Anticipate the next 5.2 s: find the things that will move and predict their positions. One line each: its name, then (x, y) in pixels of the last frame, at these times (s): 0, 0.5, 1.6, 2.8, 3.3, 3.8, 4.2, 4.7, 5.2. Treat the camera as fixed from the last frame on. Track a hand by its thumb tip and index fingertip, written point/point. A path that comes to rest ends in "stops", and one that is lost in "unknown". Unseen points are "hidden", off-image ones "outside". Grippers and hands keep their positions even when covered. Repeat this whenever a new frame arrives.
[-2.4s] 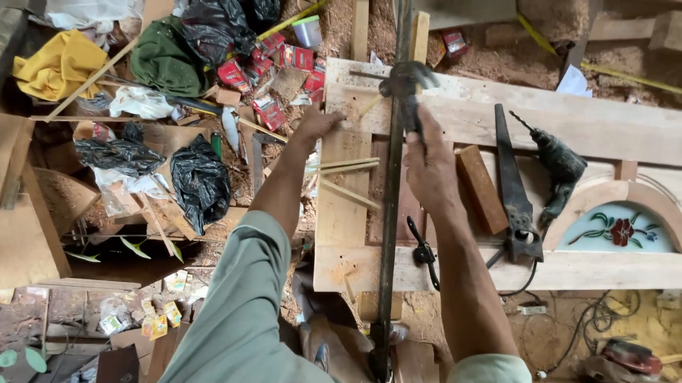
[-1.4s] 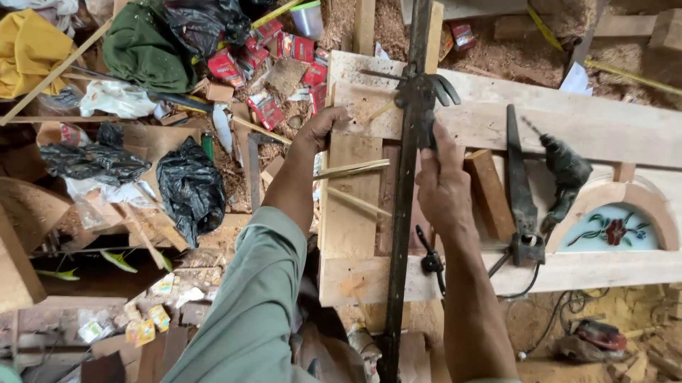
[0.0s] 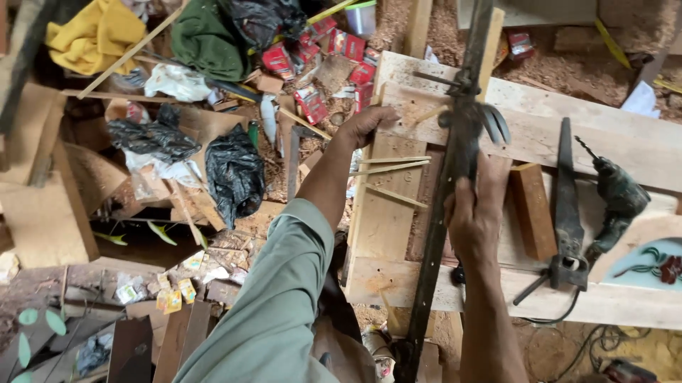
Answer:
claw hammer: (467, 144) (472, 270) (426, 263) (480, 289) (471, 311) (451, 317) (412, 322) (370, 334) (423, 308)
thin wooden dowel: (305, 123) (310, 121) (360, 154) (382, 269) (356, 283) (367, 319) (351, 319) (330, 317) (367, 205)
left hand: (396, 114)/(394, 107) (290, 101)/(271, 107) (332, 129)/(326, 106) (377, 271)/(381, 252) (359, 295)/(361, 272) (357, 327)/(361, 303) (351, 338)/(347, 315) (289, 332)/(274, 298) (326, 249)/(344, 237)
right hand: (466, 177)/(481, 147) (467, 302)/(489, 275) (419, 291)/(429, 267) (439, 323)/(456, 309) (444, 339)/(452, 330) (434, 346)/(437, 334) (387, 366)/(397, 347) (356, 373)/(358, 356) (411, 345)/(408, 340)

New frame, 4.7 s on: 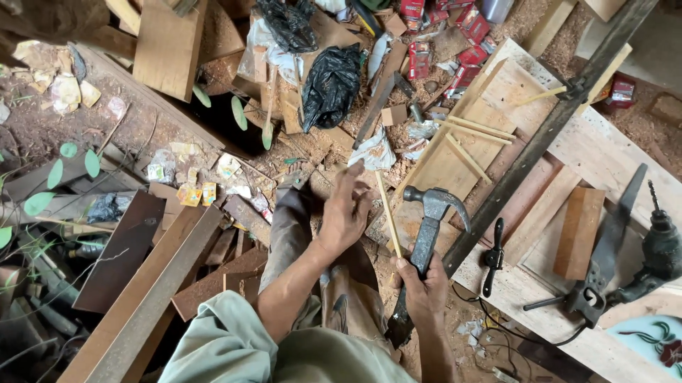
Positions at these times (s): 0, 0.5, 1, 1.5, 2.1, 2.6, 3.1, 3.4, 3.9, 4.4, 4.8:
claw hammer: (427, 234) (486, 228) (538, 256) (533, 249) (540, 242) (542, 236) (556, 211) (558, 191) outside outside outside
thin wooden dowel: (389, 215) (461, 138) (523, 71) (523, 74) (550, 62) (549, 60) (556, 64) (559, 70) (565, 72) (556, 78) (556, 78)
left hand: (370, 193)/(366, 164) (410, 158)/(429, 155) (529, 84)/(523, 74) (526, 86)/(528, 81) (548, 74)/(554, 72) (549, 74)/(549, 74) (554, 78)/(543, 79) (556, 78)/(544, 82) (555, 81)/(551, 82) (525, 80)/(534, 52) (500, 92)/(498, 79)
right hand: (401, 261)/(406, 251) (463, 252)/(459, 251) (513, 277)/(514, 268) (508, 271)/(508, 268) (514, 263)/(513, 265) (516, 257)/(516, 257) (536, 236)/(534, 224) (545, 221)/(548, 206) outside outside outside

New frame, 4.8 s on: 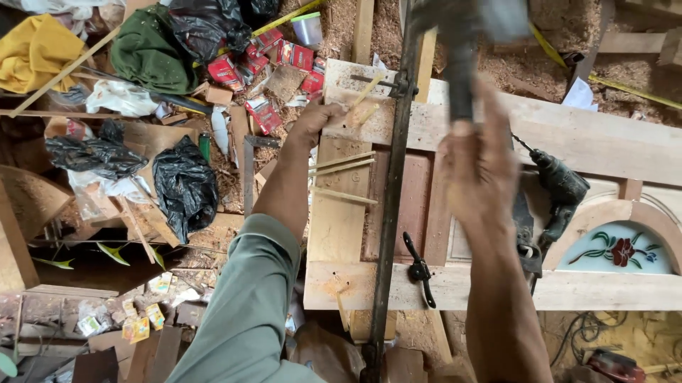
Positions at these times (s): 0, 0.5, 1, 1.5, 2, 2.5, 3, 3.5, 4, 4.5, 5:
claw hammer: (460, 64) (441, 55) (428, 62) (421, 62) (416, 110) (425, 243) (418, 237) (429, 243) (429, 241) (418, 225) (403, 121)
thin wooden dowel: (344, 160) (344, 160) (344, 160) (344, 160) (344, 160) (334, 140) (332, 125) (349, 110) (343, 111) (356, 100) (355, 107)
left hand: (338, 109)/(334, 94) (343, 110)/(334, 90) (337, 110)/(333, 94) (335, 111)/(331, 94) (336, 108)/(330, 92) (324, 149)/(316, 141) (324, 134)/(327, 129) (359, 122)/(362, 113) (351, 110)/(351, 108) (360, 109)/(358, 110) (366, 110)/(359, 109)
right hand: (471, 122)/(491, 82) (456, 119)/(465, 76) (442, 122)/(453, 79) (436, 119)/(441, 80) (422, 163)/(431, 128) (416, 278)/(435, 252) (409, 277)/(427, 248) (416, 283)/(437, 254) (415, 283)/(437, 254) (423, 264)/(430, 237) (418, 173)/(425, 133)

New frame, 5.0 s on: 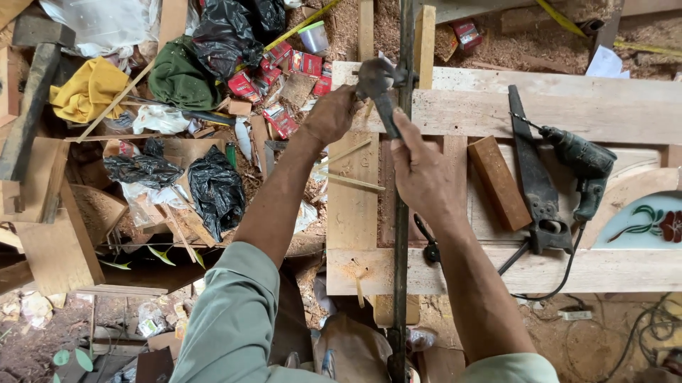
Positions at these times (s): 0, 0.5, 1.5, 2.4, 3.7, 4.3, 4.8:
claw hammer: (383, 101) (379, 96) (374, 91) (367, 103) (443, 268) (426, 330) outside
thin wooden dowel: (355, 182) (355, 182) (355, 182) (355, 182) (355, 182) (360, 168) hidden
left hand: (363, 104)/(357, 104) (349, 133)/(341, 118) (349, 132)/(346, 114) (348, 131)/(344, 116) (316, 168)/(316, 159) (342, 185)/(342, 176) (312, 302)/(335, 282)
right hand: (403, 148)/(404, 110) (395, 144)/(394, 110) (412, 126)/(418, 87) (397, 131)/(398, 97) (430, 296)/(441, 277) (407, 359)/(417, 344) outside

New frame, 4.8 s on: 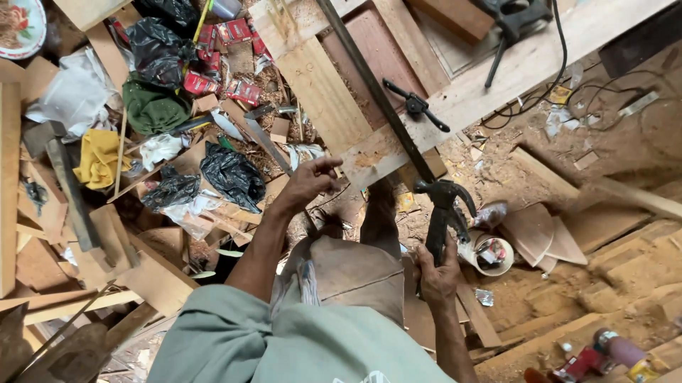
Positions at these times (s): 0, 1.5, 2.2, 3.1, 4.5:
claw hammer: (439, 221) (458, 251) (424, 180) (429, 165) (390, 172)
thin wooden dowel: hidden (376, 149) (380, 154) (375, 154) (367, 163)
left hand: (329, 184)/(340, 162) (366, 144)/(369, 141) (382, 154)/(384, 154) (375, 158)/(378, 147) (360, 170)/(367, 165)
right hand: (422, 246)/(436, 228) (441, 276)/(454, 258) (428, 223)/(439, 194) (433, 218)/(439, 191) (404, 208)/(397, 187)

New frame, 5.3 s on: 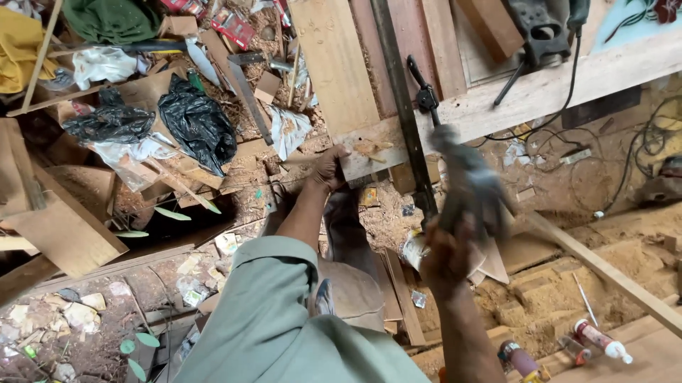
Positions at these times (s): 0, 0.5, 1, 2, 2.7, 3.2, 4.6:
claw hammer: (460, 191) (418, 174) (415, 173) (372, 267) (361, 256) (371, 251) (376, 264)
thin wooden dowel: hidden hidden hidden (282, 55) (306, 159) (317, 163) (353, 114)
left hand: (350, 156)/(359, 149) (347, 156)/(354, 150) (354, 151)/(361, 151) (295, 89)/(284, 90) (321, 182)/(327, 168) (332, 176)/(335, 170) (372, 131)/(368, 127)
right hand: (438, 228)/(452, 217) (422, 219)/(425, 197) (419, 214)/(423, 190) (375, 284)/(384, 267) (356, 277)/(366, 257) (365, 273)/(376, 257) (370, 284)/(381, 269)

